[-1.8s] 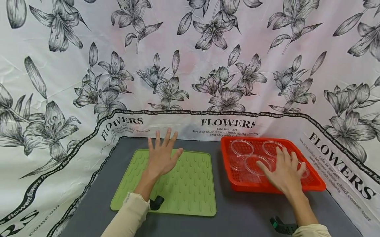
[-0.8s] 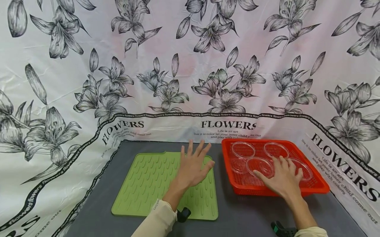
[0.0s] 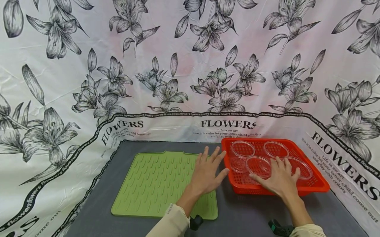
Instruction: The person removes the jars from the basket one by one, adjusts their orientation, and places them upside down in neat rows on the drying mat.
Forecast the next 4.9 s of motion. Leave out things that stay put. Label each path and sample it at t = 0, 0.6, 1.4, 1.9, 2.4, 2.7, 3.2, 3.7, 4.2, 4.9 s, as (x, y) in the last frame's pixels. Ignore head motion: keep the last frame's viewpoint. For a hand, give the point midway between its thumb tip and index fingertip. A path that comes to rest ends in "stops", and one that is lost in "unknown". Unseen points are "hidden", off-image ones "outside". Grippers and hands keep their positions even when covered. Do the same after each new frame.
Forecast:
clear plastic jar: (256, 172) (255, 172) (256, 170) (252, 166) (248, 163) (246, 162) (243, 166) (237, 171) (234, 172) (230, 169)
right hand: (263, 165) (263, 166) (262, 162) (259, 158) (254, 157) (253, 155) (246, 160) (241, 165) (238, 167) (238, 164)

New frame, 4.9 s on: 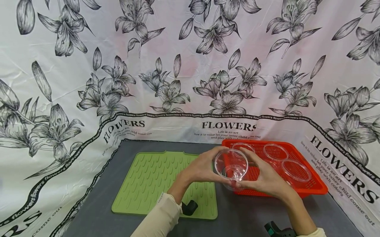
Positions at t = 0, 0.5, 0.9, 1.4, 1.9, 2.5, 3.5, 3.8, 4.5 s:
clear plastic jar: (232, 169) (230, 164) (228, 160) (230, 158) (229, 158) (231, 157) (229, 157) (229, 157) (222, 158)
left hand: (233, 165) (228, 159) (225, 157) (224, 155) (223, 156) (223, 155) (221, 158) (218, 159) (203, 164)
right hand: (239, 164) (243, 165) (244, 162) (245, 162) (244, 159) (245, 158) (239, 156) (238, 154) (234, 153)

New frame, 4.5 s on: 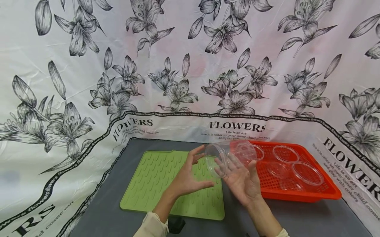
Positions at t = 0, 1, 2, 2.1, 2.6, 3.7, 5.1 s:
clear plastic jar: (230, 159) (225, 158) (212, 157) (208, 156) (190, 153) (163, 152) (155, 155)
left hand: (211, 164) (159, 175) (145, 174) stops
right hand: (243, 153) (237, 152) (223, 150) (220, 149) (203, 146) (171, 145) (160, 148)

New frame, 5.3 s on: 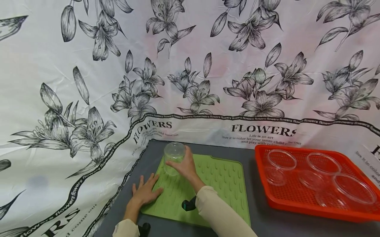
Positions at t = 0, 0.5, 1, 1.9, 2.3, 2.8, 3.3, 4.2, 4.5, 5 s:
right hand: (178, 152) (176, 150) (176, 151) (179, 153) (183, 153) (193, 152) (202, 150) (211, 147) (217, 147) (231, 148)

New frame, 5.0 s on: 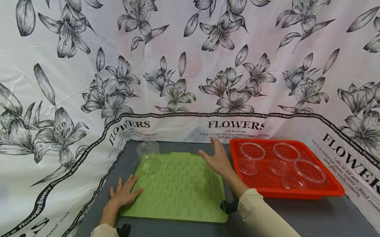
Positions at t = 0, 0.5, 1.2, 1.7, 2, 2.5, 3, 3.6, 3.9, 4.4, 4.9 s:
left hand: (144, 181) (145, 180) (156, 177) (173, 175) (185, 177) (200, 184) (218, 178) (240, 169) (243, 167) stops
right hand: (208, 143) (222, 142) (237, 144) (258, 148) (274, 150) (305, 156) (317, 166) (314, 170) (312, 171) (310, 171) (312, 167)

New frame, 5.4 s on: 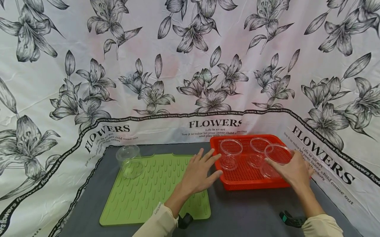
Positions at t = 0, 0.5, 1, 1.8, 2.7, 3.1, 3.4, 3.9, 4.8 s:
clear plastic jar: (275, 161) (271, 158) (265, 155) (250, 152) (233, 164) (231, 172) (230, 175) (227, 175) (211, 169)
left hand: (224, 162) (225, 161) (225, 158) (227, 155) (226, 159) (227, 165) (229, 169) (225, 169) (207, 164)
right hand: (281, 153) (276, 149) (270, 146) (254, 144) (235, 158) (232, 166) (230, 168) (228, 167) (229, 162)

